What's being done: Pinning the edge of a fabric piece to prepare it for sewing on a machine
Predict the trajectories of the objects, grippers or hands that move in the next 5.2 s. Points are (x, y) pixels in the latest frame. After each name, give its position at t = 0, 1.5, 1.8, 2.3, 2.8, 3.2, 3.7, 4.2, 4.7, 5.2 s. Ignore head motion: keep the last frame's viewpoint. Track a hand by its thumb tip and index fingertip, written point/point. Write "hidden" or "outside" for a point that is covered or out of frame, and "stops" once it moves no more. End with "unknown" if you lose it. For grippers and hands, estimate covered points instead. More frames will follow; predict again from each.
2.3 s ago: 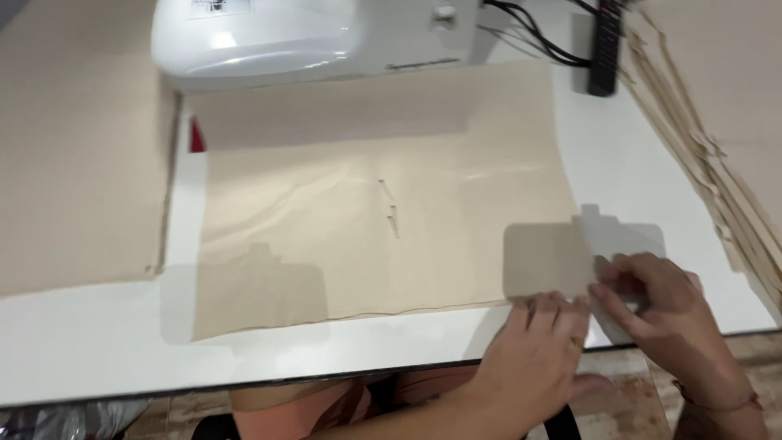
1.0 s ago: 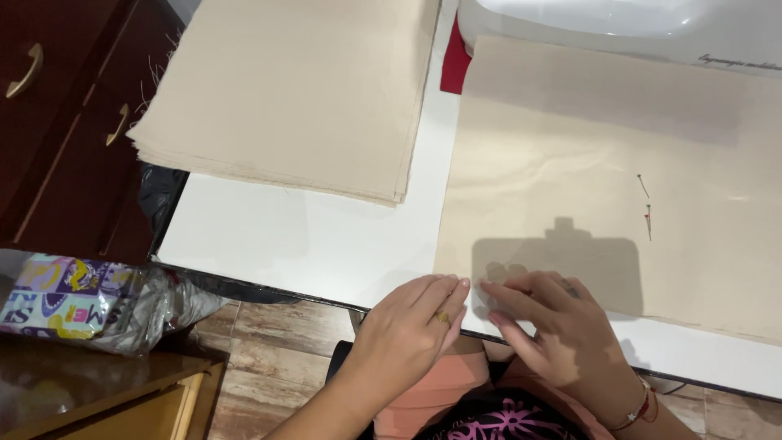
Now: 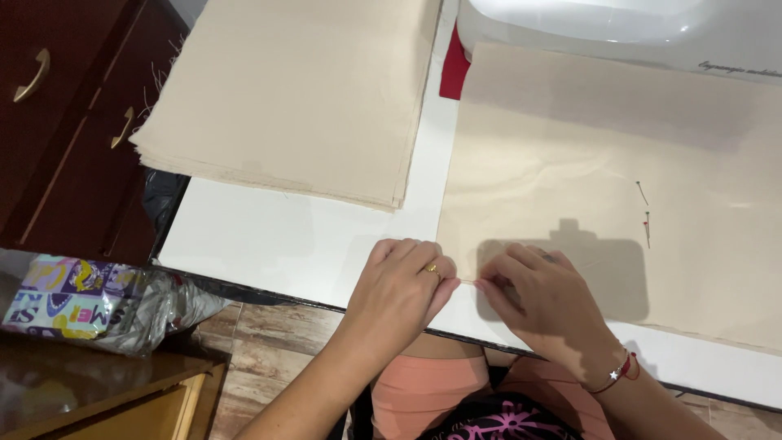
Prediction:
green-headed sewing pin: (641, 192) (641, 192) (641, 192) (641, 192) (641, 192) (623, 199) (585, 211) (542, 225) hidden hidden
left hand: (455, 275)/(443, 281) (448, 309)/(448, 273) (491, 347)/(466, 275) (503, 376)/(497, 281) (507, 381)/(508, 283) (498, 376)/(505, 285) (497, 370)/(505, 283) (495, 367)/(508, 282) (500, 375)/(512, 281) (505, 374)/(514, 280)
right hand: (482, 283)/(493, 284) (482, 285)/(498, 285) (491, 283)/(512, 291) (517, 290)/(540, 296) (621, 225)/(619, 229) (630, 192)/(629, 201) (562, 215)/(550, 213) (583, 227)/(565, 239) (554, 248)/(555, 255) (531, 294)/(525, 287)

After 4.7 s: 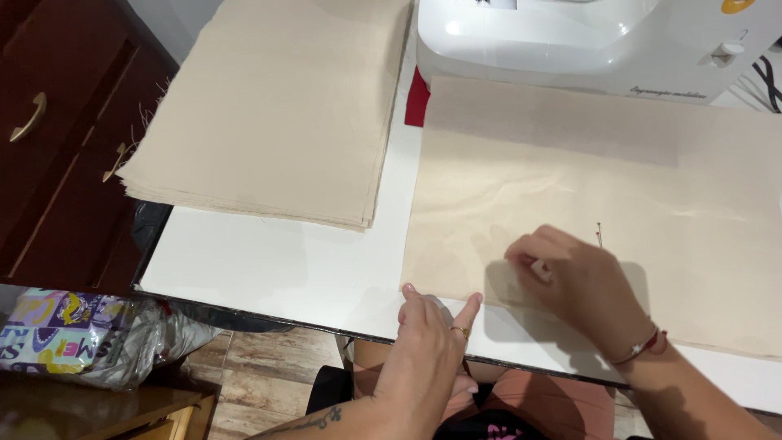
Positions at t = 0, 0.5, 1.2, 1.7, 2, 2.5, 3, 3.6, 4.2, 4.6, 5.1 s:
green-headed sewing pin: hidden hidden (472, 280) (466, 282) (463, 283) (457, 286) (460, 287) (448, 294) (440, 293) stops
left hand: (475, 388)/(481, 296) (479, 386)/(482, 294) (465, 357)/(439, 283) (463, 354)/(438, 286) (473, 350)/(443, 282) (482, 345)/(455, 290) (479, 349)/(453, 290) (437, 325)/(407, 293) (526, 371)/(492, 298) (532, 377)/(505, 299) (539, 393)/(507, 304)
right hand: (516, 262)/(517, 269) (496, 306)/(488, 299) (488, 296)/(477, 299) (495, 296)/(475, 293) (485, 286)/(475, 288) (484, 282)/(476, 285) (474, 291)/(477, 287) (488, 323)/(469, 293) (520, 308)/(523, 304) (516, 310)/(538, 312) (525, 314)/(548, 315)

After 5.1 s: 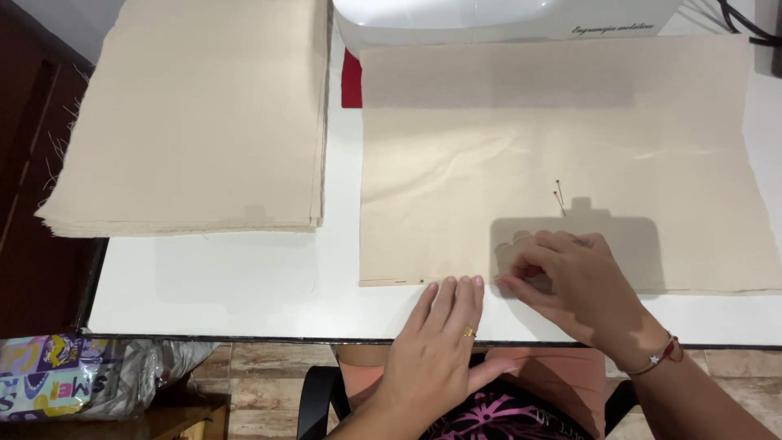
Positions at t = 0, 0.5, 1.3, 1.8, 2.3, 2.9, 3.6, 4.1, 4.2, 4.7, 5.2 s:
beige fabric piece: (556, 165) (552, 168) (549, 169) (546, 172) (543, 171) stops
green-headed sewing pin: (560, 193) (560, 193) (560, 193) (560, 193) (560, 193) (560, 193) (549, 200) (589, 263) (599, 279) (592, 283) (583, 281)
left hand: (521, 365)/(479, 281) (527, 360)/(494, 282) (545, 366)/(521, 282) (556, 365)/(537, 283) (591, 366)/(559, 285) (594, 372)/(577, 282) (596, 366)/(578, 281) (600, 365)/(578, 281) (600, 363)/(577, 281) (584, 355)/(561, 284) (574, 360)/(552, 287)
right hand: (502, 286)/(525, 283) (514, 287)/(538, 289) (558, 291)/(567, 292) (577, 289)/(585, 295) (593, 291)/(598, 292) (572, 209)/(555, 205) (546, 195)/(553, 201) (606, 279)/(602, 262) (607, 292)/(602, 282) (601, 284)/(593, 280) (595, 285)/(586, 278)

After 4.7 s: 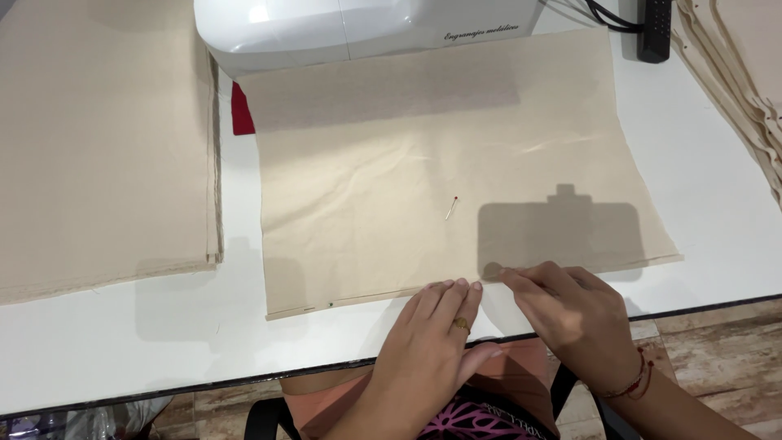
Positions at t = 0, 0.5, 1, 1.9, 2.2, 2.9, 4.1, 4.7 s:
beige fabric piece: (447, 171) (444, 171) (446, 169) (427, 176) (413, 175) (411, 176) stops
green-headed sewing pin: (491, 281) (486, 280) (481, 278) (449, 290) (436, 291) stops
left hand: (506, 348)/(476, 282) (500, 353)/(472, 285) (503, 355)/(474, 314) (458, 341)/(436, 316) (466, 344)/(445, 304) (522, 348)/(484, 281) (545, 352)/(528, 278) (569, 352)/(548, 274)
right hand: (513, 276)/(503, 274) (508, 278)/(498, 273) (508, 267)/(495, 272) (492, 312)/(467, 285) (495, 301)/(497, 281) (498, 285)/(514, 284) (539, 280)/(557, 284) (560, 279)/(577, 281)

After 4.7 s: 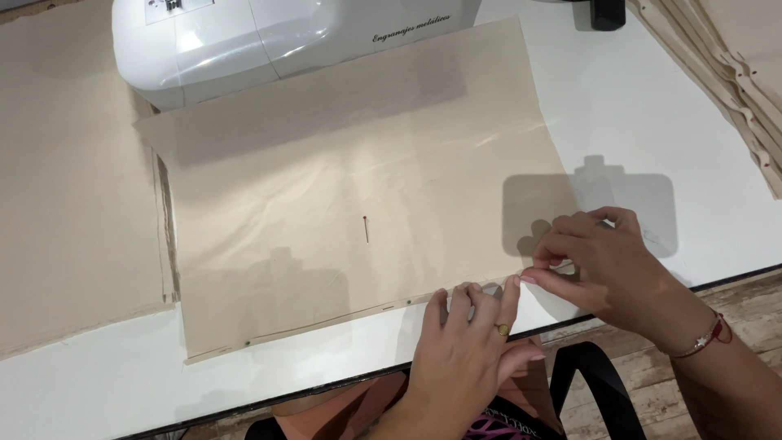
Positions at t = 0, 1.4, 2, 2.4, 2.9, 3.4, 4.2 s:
left hand: (542, 353)/(511, 275) (581, 341)/(556, 263) (602, 344)/(570, 259) (600, 339)/(572, 256) (603, 339)/(572, 256) (599, 335)/(577, 256) (595, 328)/(569, 290)
right hand: (531, 275)/(550, 275) (582, 270)/(590, 258) (584, 259)/(596, 260) (602, 241)/(610, 253) (592, 257)/(600, 258) (599, 236)/(605, 243) (372, 221)/(379, 222)

